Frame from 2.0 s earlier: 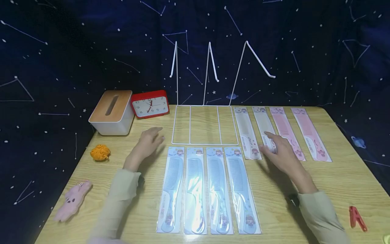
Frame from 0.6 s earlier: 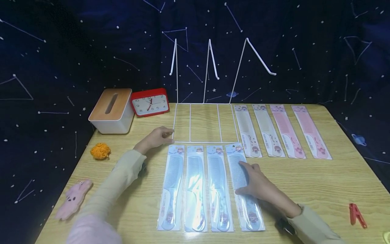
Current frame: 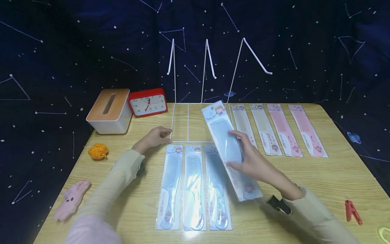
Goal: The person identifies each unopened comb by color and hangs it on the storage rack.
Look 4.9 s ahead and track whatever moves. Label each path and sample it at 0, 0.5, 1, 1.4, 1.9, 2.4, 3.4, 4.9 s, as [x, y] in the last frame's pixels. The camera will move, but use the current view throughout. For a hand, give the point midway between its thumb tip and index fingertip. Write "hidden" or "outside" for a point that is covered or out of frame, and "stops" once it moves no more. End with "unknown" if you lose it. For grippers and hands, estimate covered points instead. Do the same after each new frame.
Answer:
blue comb in packaging: [232, 150] [193, 118] [190, 110] [181, 90] [177, 82] stops
blue comb in packaging: [217, 186] [217, 186] [217, 186] [217, 186] [217, 186] [217, 186] [221, 184] [182, 117]
right hand: [232, 148] [197, 119] [192, 110] [188, 92] [189, 92] [209, 123] [219, 175] [186, 114]

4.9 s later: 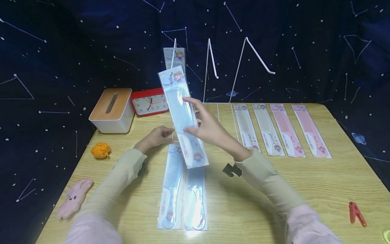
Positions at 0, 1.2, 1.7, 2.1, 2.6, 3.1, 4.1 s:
blue comb in packaging: [183, 117] [175, 84] stops
blue comb in packaging: [196, 190] [196, 190] [196, 190] [196, 186] [201, 188] [211, 181] [185, 119]
right hand: [188, 114] [188, 95] [196, 140] [195, 169] [197, 179] [208, 172] [190, 117]

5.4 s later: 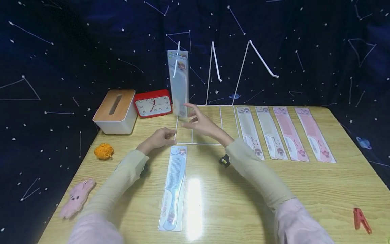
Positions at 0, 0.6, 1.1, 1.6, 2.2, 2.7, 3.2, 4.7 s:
blue comb in packaging: [174, 187] [175, 187] [181, 189] [190, 191] [202, 184] [196, 144] [183, 124] [179, 89]
right hand: [187, 115] [182, 170] [186, 173] [186, 181] [197, 172] [201, 138] [189, 119] [199, 110]

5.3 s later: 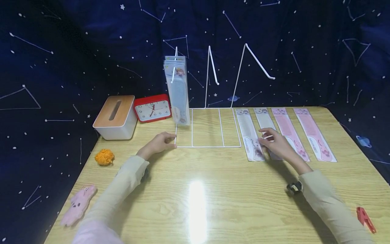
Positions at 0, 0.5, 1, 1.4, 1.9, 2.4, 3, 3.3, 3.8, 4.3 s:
pink comb in packaging: [314, 134] [314, 134] [314, 135] [314, 135] [316, 136] [318, 134] [312, 123] [295, 120] [236, 125] [224, 112]
right hand: [263, 134] [313, 132] unknown

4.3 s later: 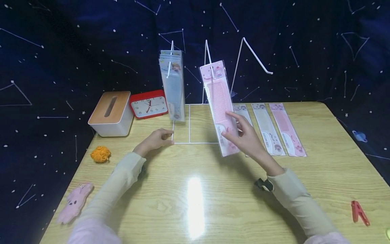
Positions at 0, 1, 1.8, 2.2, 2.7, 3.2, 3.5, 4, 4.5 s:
pink comb in packaging: [221, 108] [208, 80] [205, 77] stops
pink comb in packaging: [287, 129] [287, 129] [287, 129] [287, 131] [295, 131] [268, 130] [250, 125] [235, 116] [214, 96]
right hand: [229, 122] [219, 100] [289, 127] [292, 135] [295, 134] [276, 138] [261, 139] [246, 131] [221, 109]

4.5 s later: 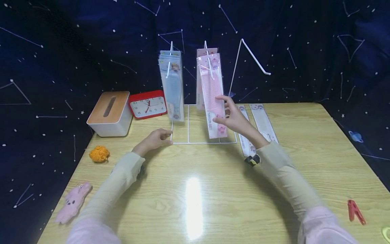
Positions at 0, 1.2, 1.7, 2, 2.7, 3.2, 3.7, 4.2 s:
pink comb in packaging: [213, 96] [205, 83] stops
white comb in packaging: [264, 127] [264, 127] [267, 129] [270, 134] [279, 127] [271, 119] [256, 107] [243, 83]
right hand: [220, 109] [245, 120] [267, 132] [269, 135] [283, 134] [274, 135] [259, 119] [246, 99]

